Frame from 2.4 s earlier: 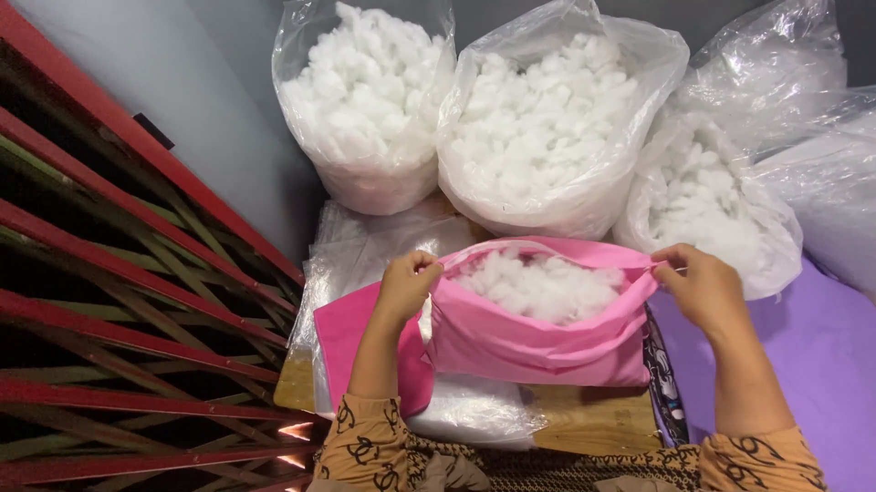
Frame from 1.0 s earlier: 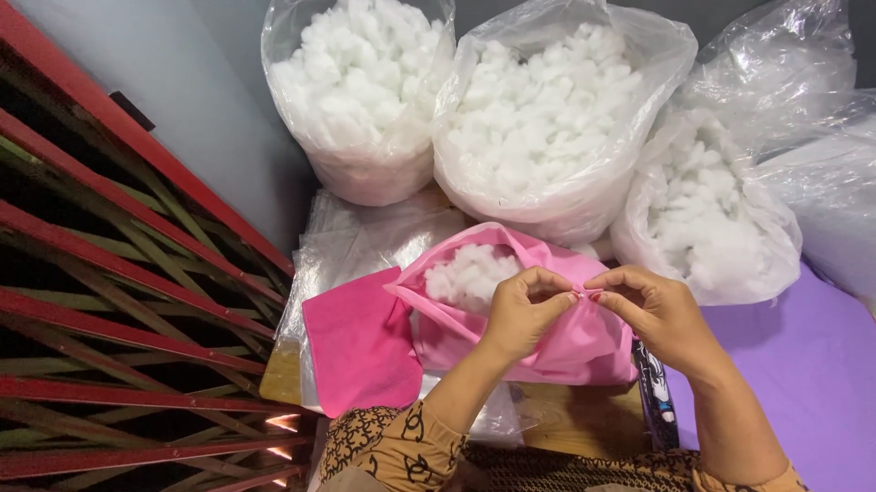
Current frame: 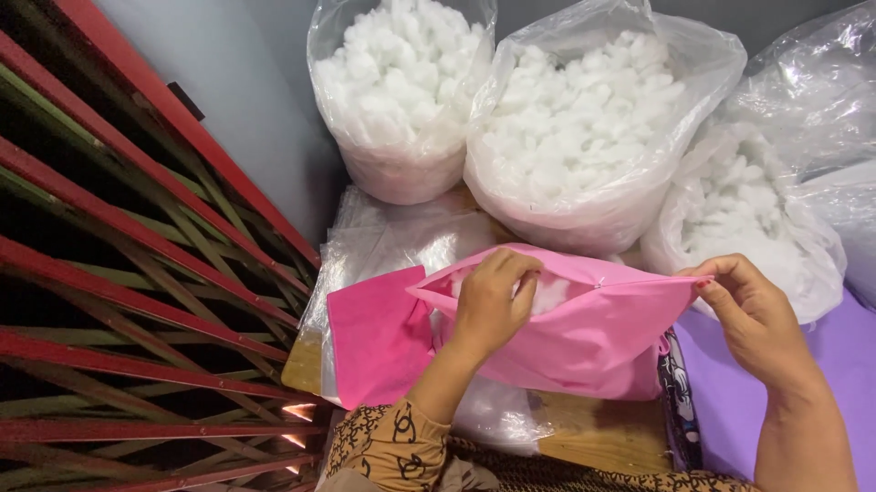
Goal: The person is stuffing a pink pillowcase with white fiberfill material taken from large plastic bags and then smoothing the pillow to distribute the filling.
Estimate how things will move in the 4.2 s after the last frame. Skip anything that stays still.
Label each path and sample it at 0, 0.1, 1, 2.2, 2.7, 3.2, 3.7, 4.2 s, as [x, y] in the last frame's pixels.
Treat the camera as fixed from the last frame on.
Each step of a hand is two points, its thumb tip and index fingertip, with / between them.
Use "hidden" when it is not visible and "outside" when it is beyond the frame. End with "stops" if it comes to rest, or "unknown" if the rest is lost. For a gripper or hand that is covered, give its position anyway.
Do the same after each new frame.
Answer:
left hand: [527, 275]/[538, 271] [539, 292]/[545, 280] [514, 293]/[503, 255] [528, 316]/[524, 284] [548, 330]/[542, 298] [462, 295]/[466, 270] [432, 253]/[431, 257] [449, 278]/[462, 256]
right hand: [702, 279]/[694, 282] [694, 283]/[687, 285] [602, 293]/[597, 282] [548, 324]/[556, 284] [655, 301]/[647, 278] [653, 302]/[648, 281] [734, 284]/[715, 278] [719, 293]/[712, 291]

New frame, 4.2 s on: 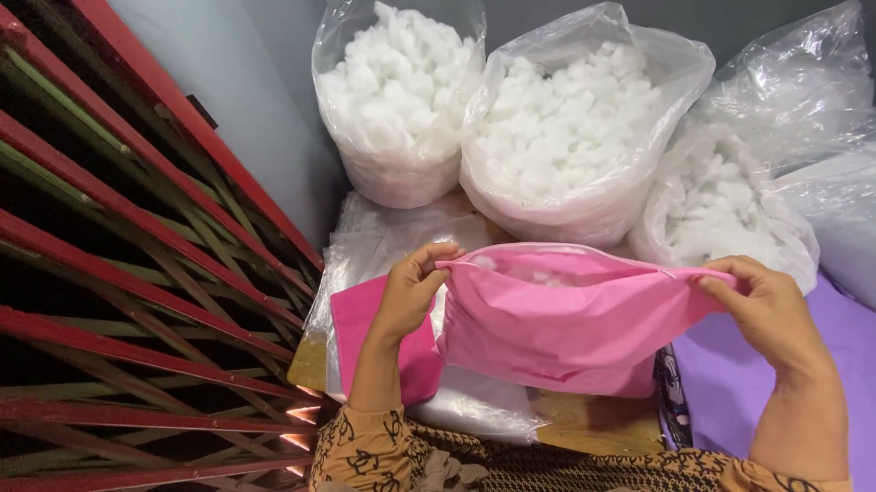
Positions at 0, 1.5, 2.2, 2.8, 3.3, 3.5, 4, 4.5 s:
light pink stuffed pillowcase: [558, 320] [580, 320] [584, 320] [595, 324] [567, 321] [568, 320] [563, 322] [569, 330]
left hand: [448, 271]/[459, 251] [468, 286]/[461, 307] [495, 282]/[494, 279] [519, 310]/[517, 277] [466, 274]/[462, 266] [456, 270]/[454, 261] [441, 264]/[440, 256] [493, 280]/[493, 265]
right hand: [699, 281]/[693, 280] [727, 263]/[729, 261] [716, 266]/[718, 250] [551, 287]/[561, 279] [694, 269]/[688, 255] [695, 299]/[694, 255] [677, 297]/[672, 297] [677, 290]/[662, 295]

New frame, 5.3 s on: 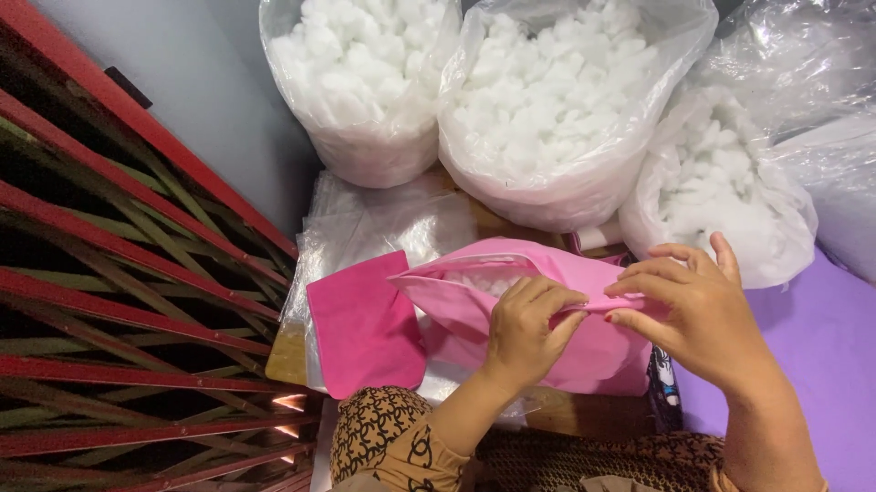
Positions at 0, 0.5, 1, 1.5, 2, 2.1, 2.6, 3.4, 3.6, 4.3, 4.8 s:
light pink stuffed pillowcase: [542, 317] [539, 315] [537, 320] [545, 314] [545, 327] [553, 334] [535, 352] [543, 334] [548, 334] [676, 453] [543, 370]
left hand: [586, 309]/[581, 301] [569, 302]/[572, 300] [550, 302]/[550, 289] [417, 249]/[417, 238] [436, 258]/[422, 234] [462, 296]/[418, 223] [456, 323]/[422, 277] [510, 336]/[489, 301] [509, 337]/[491, 304] [449, 408]/[420, 341] [513, 289]/[493, 249]
right hand: [613, 320]/[612, 296] [584, 297]/[594, 301] [593, 292]/[588, 316] [694, 268]/[704, 266] [581, 297]/[586, 290] [615, 291]/[612, 290] [611, 255]/[603, 241] [527, 386]/[530, 343] [586, 440]/[563, 380] outside/[836, 422] [571, 277]/[582, 258]

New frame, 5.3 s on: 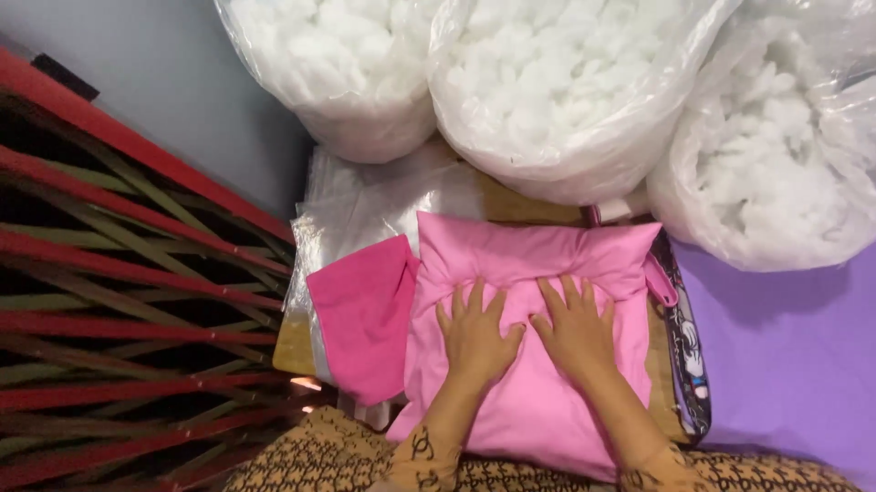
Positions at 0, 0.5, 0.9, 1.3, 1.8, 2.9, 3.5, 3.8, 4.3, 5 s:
light pink stuffed pillowcase: [531, 342] [533, 336] [534, 339] [536, 335] [537, 339] [569, 377] [556, 356] [560, 345] [552, 380] [561, 371]
left hand: [522, 328]/[503, 295] [509, 284]/[484, 249] [511, 314]/[488, 274] [516, 363]/[499, 321] [529, 448]/[517, 386] outside/[460, 472] [527, 331]/[508, 297] [468, 292]/[453, 275] [494, 324]/[491, 296] [534, 317]/[531, 311]
right hand: [535, 315]/[541, 280] [544, 284]/[555, 254] [558, 314]/[567, 279] [572, 375]/[574, 342] [587, 414]/[564, 384] outside/[641, 473] [537, 324]/[546, 291] [489, 269]/[491, 245] [520, 338]/[499, 273] [557, 314]/[549, 290]

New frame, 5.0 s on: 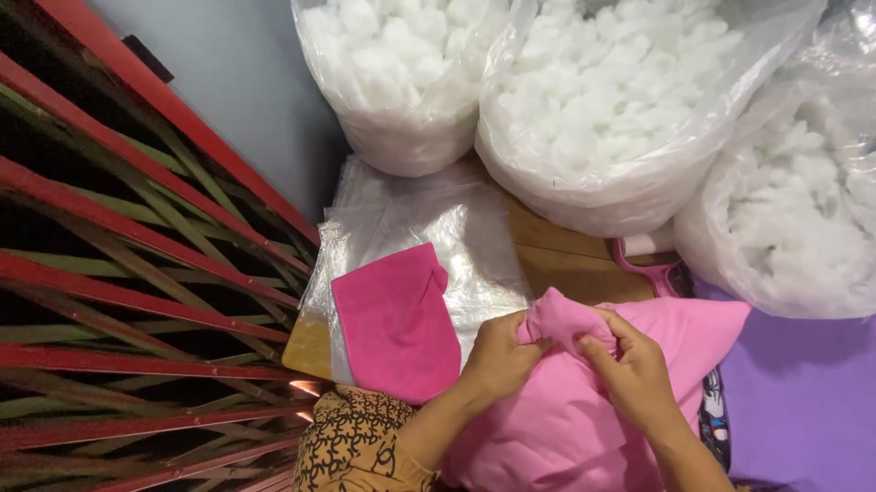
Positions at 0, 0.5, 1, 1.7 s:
light pink stuffed pillowcase: [582, 396] [584, 392] [559, 378] [601, 397]
left hand: [558, 339]/[555, 333] [564, 342]/[566, 327] [557, 354]/[548, 310] [613, 309]/[624, 318]
right hand: [582, 339]/[574, 314] [584, 341]/[582, 333] [558, 347]/[572, 310] [660, 348]/[662, 285]

